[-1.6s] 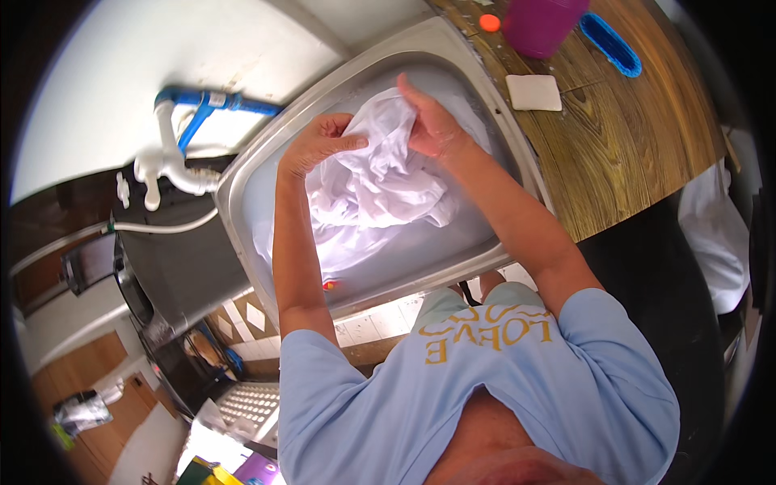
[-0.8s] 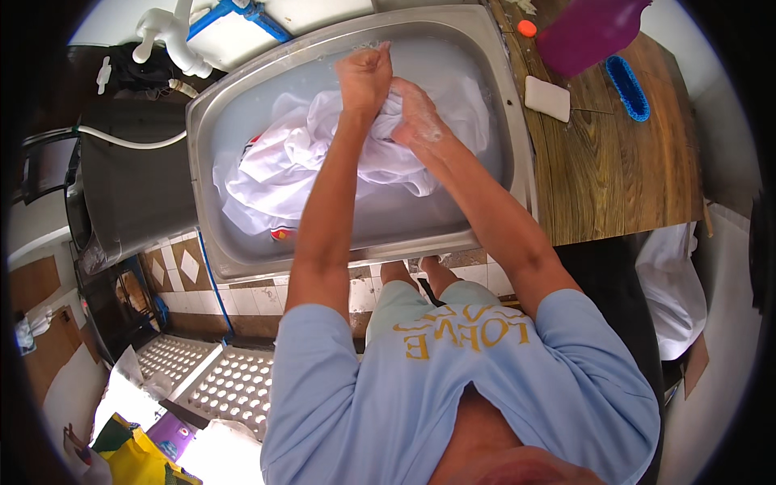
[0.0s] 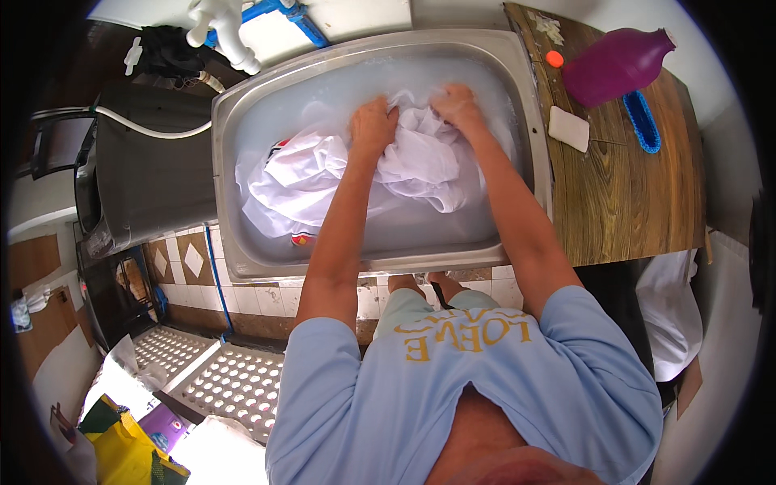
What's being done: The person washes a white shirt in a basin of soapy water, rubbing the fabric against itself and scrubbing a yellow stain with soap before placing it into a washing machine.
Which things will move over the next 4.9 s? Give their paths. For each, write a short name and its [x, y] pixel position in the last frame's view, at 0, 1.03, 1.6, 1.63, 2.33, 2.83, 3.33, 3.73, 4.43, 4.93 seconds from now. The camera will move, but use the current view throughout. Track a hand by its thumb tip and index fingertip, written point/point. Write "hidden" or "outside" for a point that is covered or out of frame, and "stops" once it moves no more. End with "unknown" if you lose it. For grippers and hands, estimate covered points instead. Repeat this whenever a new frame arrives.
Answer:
white shirt with printed graphic: [418, 155] [411, 147] [417, 144] [405, 145] [414, 128] [420, 130] [430, 148] [437, 151] [426, 143] [437, 162]
left hand: [398, 110]/[384, 108] [398, 66]/[393, 84] [466, 91]/[460, 97] [445, 84]/[439, 94] [371, 60]/[362, 76] [367, 73]/[367, 65] [373, 138]/[375, 130] [418, 131]/[413, 125] [400, 79]/[406, 83] [415, 115]/[408, 104]
right hand: [434, 102]/[441, 96] [430, 66]/[413, 80] [439, 94]/[420, 88] [429, 92]/[412, 90] [476, 68]/[477, 72] [465, 83]/[469, 71] [462, 93]/[472, 88] [463, 95]/[472, 90] [461, 96]/[463, 93] [451, 101]/[453, 98]

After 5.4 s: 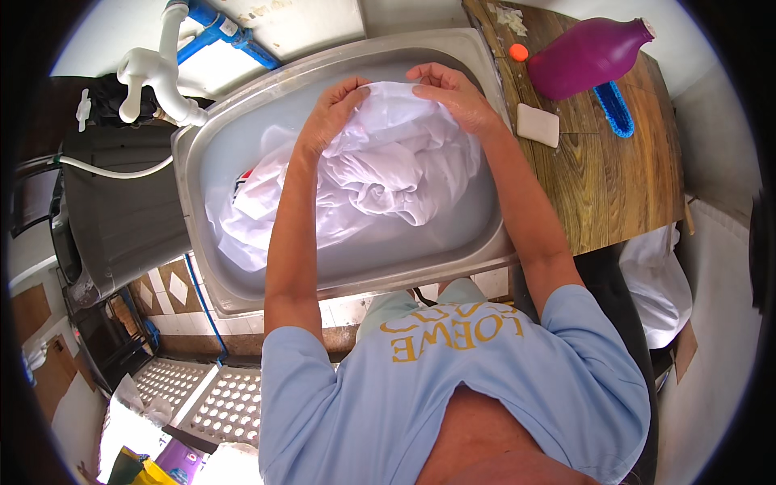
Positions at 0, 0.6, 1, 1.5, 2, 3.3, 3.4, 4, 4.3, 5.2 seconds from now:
white shirt with printed graphic: [394, 158] [396, 162] [393, 172] [383, 164] [393, 152] [377, 139] stops
left hand: [370, 92]/[377, 94] [362, 108]/[355, 105] [422, 79]/[431, 94] [428, 82]/[414, 90] [367, 120]/[351, 100] [324, 83]/[327, 99] [318, 83]/[324, 100] [303, 89]/[315, 102] [288, 95]/[302, 101] [308, 101]/[316, 88]
right hand: [415, 88]/[411, 85] [414, 98]/[423, 99] [413, 83]/[408, 84] [420, 74]/[405, 89] [422, 75]/[407, 77] [425, 76]/[411, 55] [427, 74]/[409, 56] [432, 68]/[407, 55] [429, 61]/[405, 50] [399, 80]/[402, 27]

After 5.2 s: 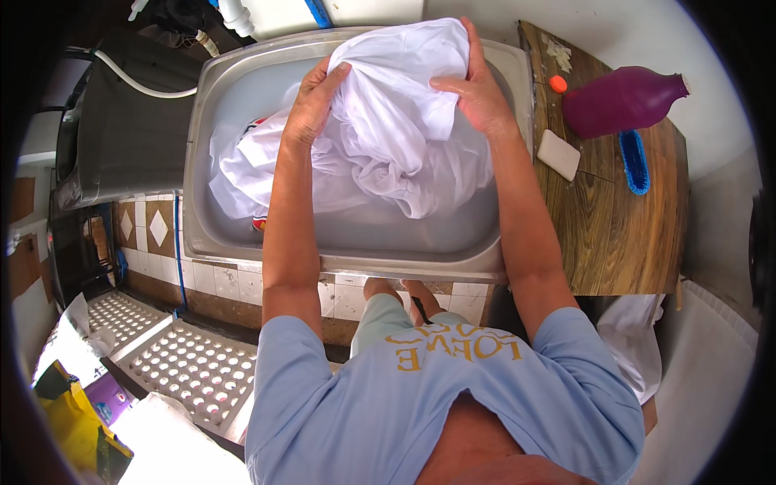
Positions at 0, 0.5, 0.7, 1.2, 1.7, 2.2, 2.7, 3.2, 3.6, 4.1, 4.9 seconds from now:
white shirt with printed graphic: [398, 121] [403, 128] [404, 128] [405, 149] [398, 141] [395, 140] [402, 154] [393, 142] [391, 142] [398, 120] [422, 123]
left hand: [346, 64]/[358, 56] [354, 67]/[364, 66] [358, 70]/[367, 69] [403, 100]/[389, 86] [460, 94]/[455, 103] [461, 91]/[438, 103] [401, 102]/[386, 105] [492, 125]/[477, 122] [462, 89]/[444, 102] [331, 5]/[339, 33] [327, 73]/[341, 83]
right hand: [439, 70]/[457, 26] [458, 51]/[471, 22] [461, 49]/[472, 25] [423, 86]/[436, 72] [442, 75]/[417, 83] [444, 85]/[429, 83] [436, 94]/[447, 89] [454, 86]/[436, 90] [449, 87]/[429, 86] [455, 77]/[447, 64] [530, 13]/[524, 34]

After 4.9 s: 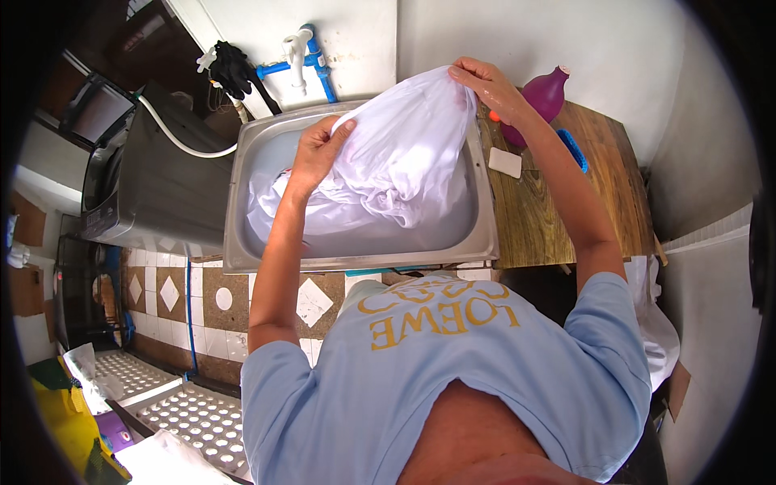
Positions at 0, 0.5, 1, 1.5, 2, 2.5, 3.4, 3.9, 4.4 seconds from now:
white shirt with printed graphic: [406, 145] [399, 131] [408, 112] [414, 102] [405, 123] [401, 188] [391, 194] [403, 162] [383, 175]
left hand: [352, 121]/[358, 129] [310, 67]/[317, 76] [315, 26]/[318, 39] [336, 68]/[320, 55] [323, 73]/[328, 75] [395, 163]/[382, 151] [405, 126]/[400, 137] [375, 121]/[372, 133] [435, 153]/[433, 146]
right hand: [450, 71]/[452, 85] [458, 46]/[452, 51] [472, 19]/[467, 24] [476, 2]/[470, 10] [457, 64]/[452, 64] [417, 148]/[424, 152] [405, 136]/[397, 138] [435, 120]/[423, 125] [426, 134]/[406, 135]

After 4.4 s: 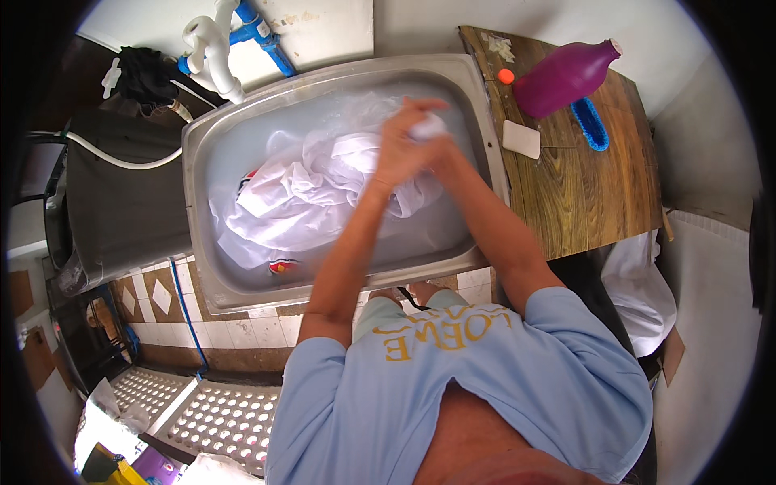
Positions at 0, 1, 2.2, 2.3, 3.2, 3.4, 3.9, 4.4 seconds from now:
white shirt with printed graphic: [370, 164] [388, 145] [389, 144] [394, 140] [387, 159] [395, 157] [386, 163] [433, 164]
left hand: [437, 136]/[434, 126] [371, 162]/[357, 138] [356, 104]/[357, 95] [363, 93]/[365, 86] [335, 213]/[317, 201] [300, 193]/[286, 178] [357, 161]/[344, 152] [386, 139]/[374, 132]
right hand: [419, 102]/[392, 105] [413, 193]/[422, 165] [421, 89]/[423, 90] [433, 76]/[431, 78] [423, 144]/[410, 130] [456, 118]/[437, 98] [418, 162]/[413, 135] [543, 103]/[489, 95]

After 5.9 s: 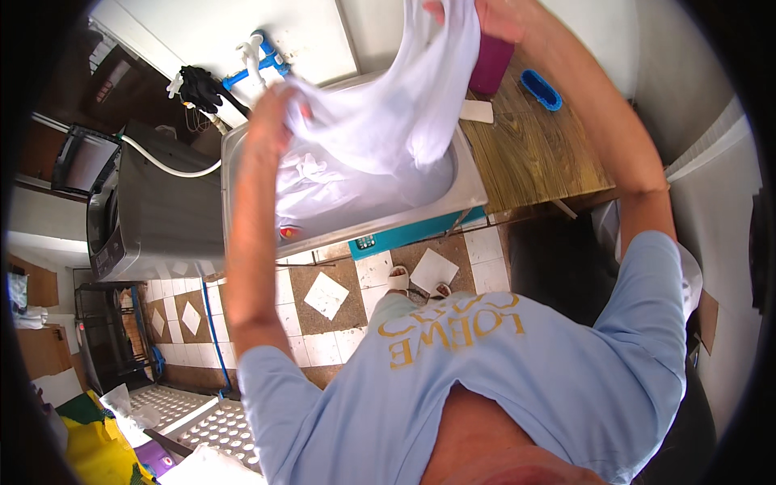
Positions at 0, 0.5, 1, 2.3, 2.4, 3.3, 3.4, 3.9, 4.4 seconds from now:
white shirt with printed graphic: [394, 109] [393, 91] [392, 71] [389, 154] [386, 137] [391, 129] [388, 131] [381, 118] [397, 117]

